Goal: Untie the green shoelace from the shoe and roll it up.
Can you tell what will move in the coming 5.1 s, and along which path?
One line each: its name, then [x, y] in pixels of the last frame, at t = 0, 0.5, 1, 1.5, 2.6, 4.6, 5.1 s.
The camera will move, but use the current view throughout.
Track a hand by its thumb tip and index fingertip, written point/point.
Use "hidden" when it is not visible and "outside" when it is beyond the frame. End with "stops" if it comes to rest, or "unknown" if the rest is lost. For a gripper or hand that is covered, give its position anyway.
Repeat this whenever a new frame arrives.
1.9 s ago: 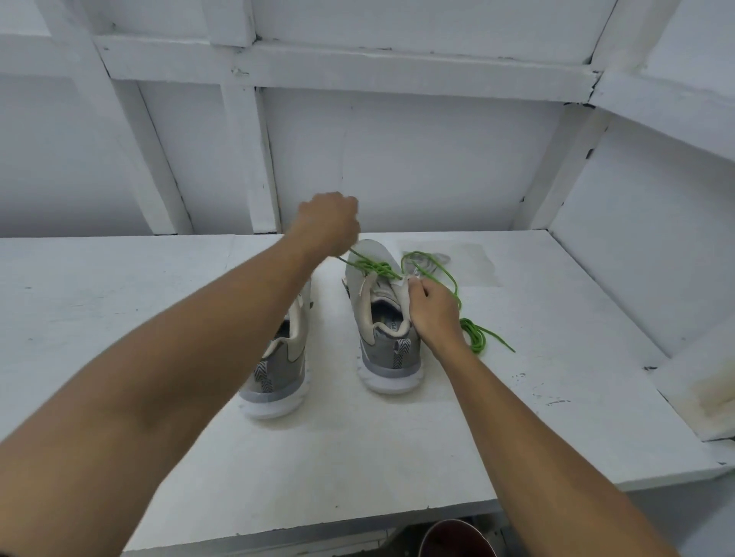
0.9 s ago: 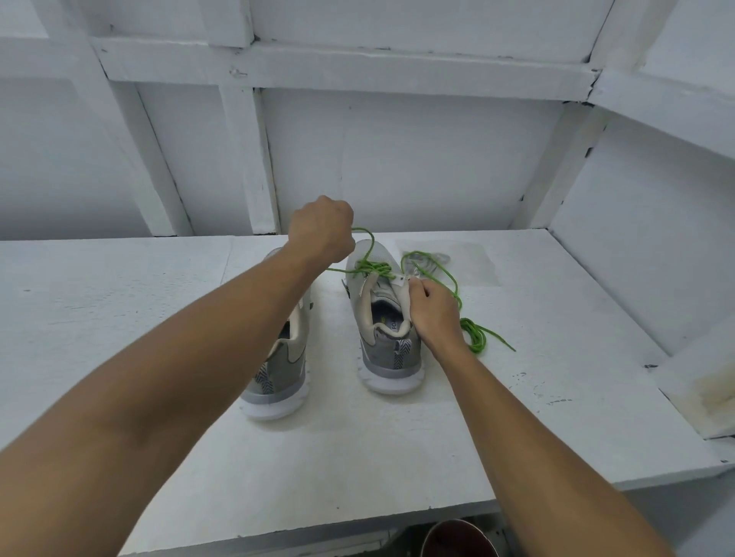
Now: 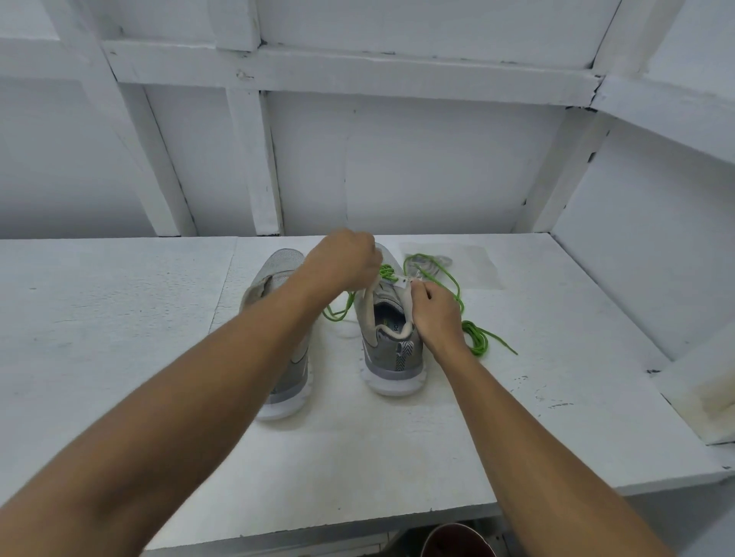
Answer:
green shoelace: [387, 273] [381, 272] [363, 271] [378, 271] [387, 270] [367, 269] [369, 269]
left hand: [372, 247]/[364, 254] [363, 267]/[364, 278] [349, 272]/[352, 285] stops
right hand: [419, 278]/[418, 305] [406, 276]/[409, 279] [374, 270]/[368, 267] [398, 263]/[394, 245] [412, 233]/[401, 209] [378, 273]/[380, 274] [374, 274]/[373, 276]

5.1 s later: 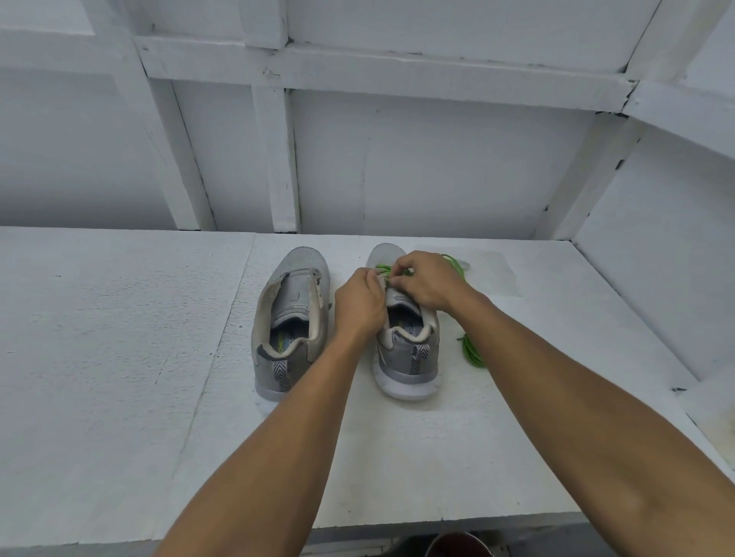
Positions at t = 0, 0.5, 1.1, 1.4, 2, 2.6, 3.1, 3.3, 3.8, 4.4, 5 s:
green shoelace: [387, 271] [396, 273] [410, 275] [402, 273] [429, 266] [431, 267] [423, 271] [425, 270] [399, 271] [412, 273] [395, 269]
left hand: [370, 271]/[379, 280] [365, 282]/[373, 276] [362, 280]/[373, 275] [373, 268]/[385, 264] [393, 265]/[390, 261] [399, 268]/[398, 267] [408, 265]/[409, 251] [407, 275]/[408, 274] [395, 237]/[396, 216] [391, 249]/[404, 251] [343, 179]/[345, 182]
right hand: [392, 276]/[391, 278] [412, 260]/[406, 264] [439, 247]/[455, 240] [411, 273]/[433, 297] [439, 277]/[428, 302] stops

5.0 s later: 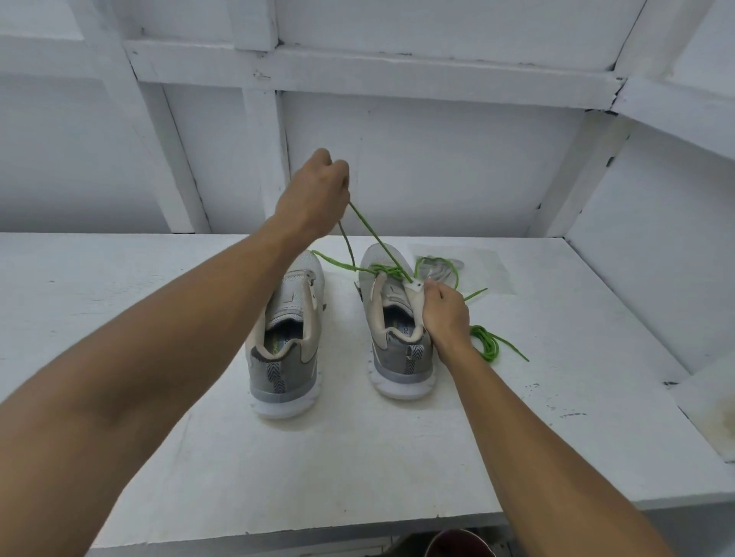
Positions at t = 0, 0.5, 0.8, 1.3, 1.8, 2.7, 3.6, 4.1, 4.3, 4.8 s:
left hand: [335, 180]/[337, 183] [278, 133]/[283, 131] [259, 112]/[265, 110] [345, 284]/[351, 290] [391, 276]/[377, 275] [360, 281]/[365, 270] stops
right hand: [432, 279]/[421, 303] [432, 279]/[420, 301] [433, 278]/[422, 304] [433, 278]/[421, 303] [418, 275]/[420, 294] [416, 253]/[420, 240] [409, 248]/[403, 244] [388, 269]/[383, 270] [439, 218]/[433, 208] [413, 241]/[406, 235]

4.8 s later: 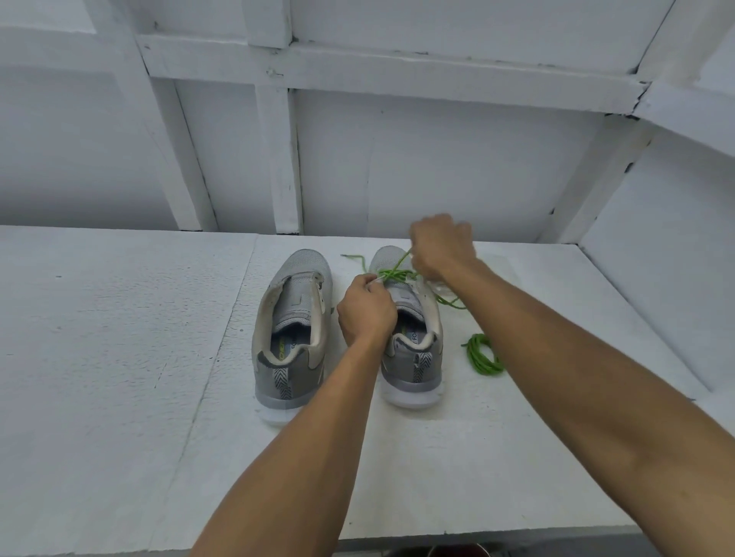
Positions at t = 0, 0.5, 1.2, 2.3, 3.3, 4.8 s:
green shoelace: [399, 273] [386, 275] [403, 275] [407, 278] stops
left hand: [368, 285]/[374, 274] [369, 286]/[374, 275] [368, 285]/[374, 275] [372, 284]/[379, 275] [361, 256]/[365, 269] [349, 195]/[341, 179]
right hand: [425, 246]/[417, 239] [397, 275]/[393, 274] [423, 265]/[414, 250] [427, 284]/[433, 296] [437, 297]/[441, 300] [433, 294]/[429, 300]

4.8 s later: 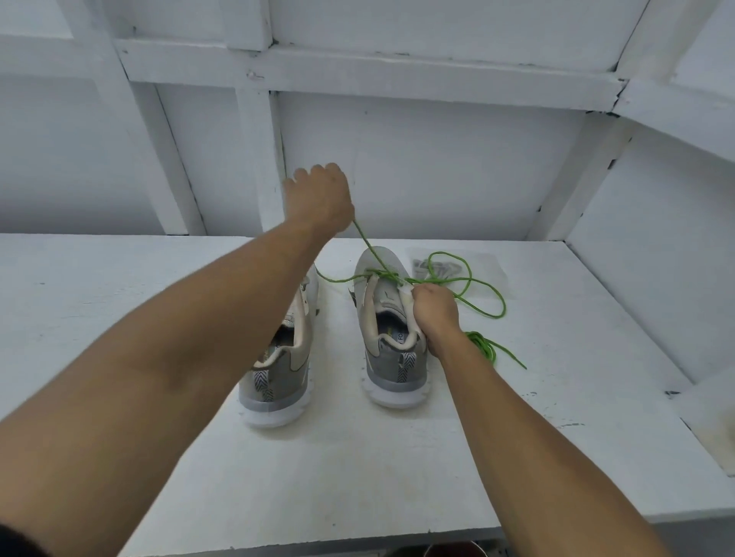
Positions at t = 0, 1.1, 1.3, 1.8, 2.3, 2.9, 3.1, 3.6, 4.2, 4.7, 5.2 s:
green shoelace: [396, 276] [392, 276] [390, 277] [430, 275] [372, 275] [390, 271] [374, 272] [396, 271] [450, 259] [390, 274] [402, 273]
left hand: [332, 196]/[324, 180] [337, 219]/[329, 224] [329, 272]/[324, 269] [384, 273]/[375, 275] [355, 277]/[357, 277] [348, 282]/[355, 283] [347, 281]/[353, 284] [347, 283]/[353, 282] [369, 274]/[363, 279] [357, 277]/[363, 274] [357, 274]/[360, 271]
right hand: [419, 293]/[414, 299] [419, 294]/[415, 299] [420, 295]/[416, 299] [418, 291]/[414, 294] [383, 274]/[372, 274] [411, 249]/[416, 246] [386, 269]/[383, 255] [435, 234]/[436, 223] [388, 265]/[385, 265] [394, 259]/[388, 245] [441, 229]/[440, 203]

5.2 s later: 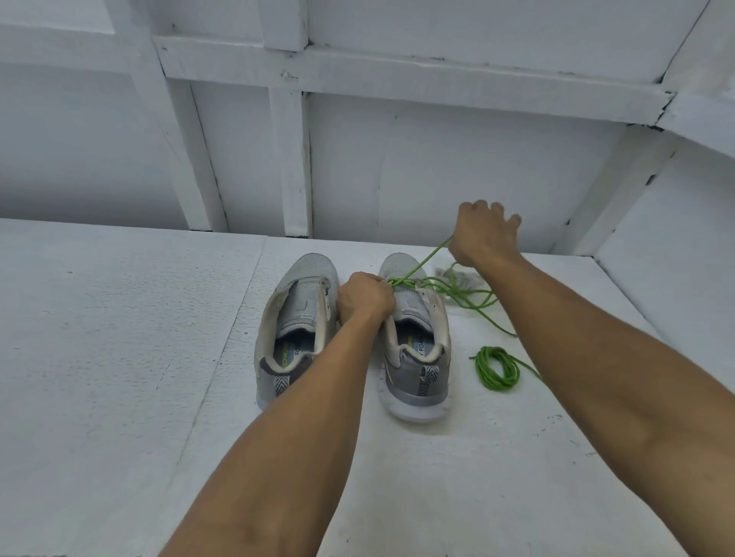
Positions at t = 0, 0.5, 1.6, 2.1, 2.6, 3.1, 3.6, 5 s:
green shoelace: [425, 281] [424, 282] [443, 286] [414, 283] [449, 285] [438, 286] [429, 285] [424, 282]
left hand: [379, 280]/[382, 278] [380, 281]/[383, 279] [379, 280]/[380, 278] [383, 280]/[382, 288] [415, 285]/[413, 280] [396, 254]/[384, 248] [359, 211]/[353, 197] [359, 212]/[353, 198]
right hand: [468, 239]/[468, 212] [463, 242]/[451, 234] [485, 252]/[471, 251] [421, 290]/[435, 301] [437, 303]/[431, 302] stops

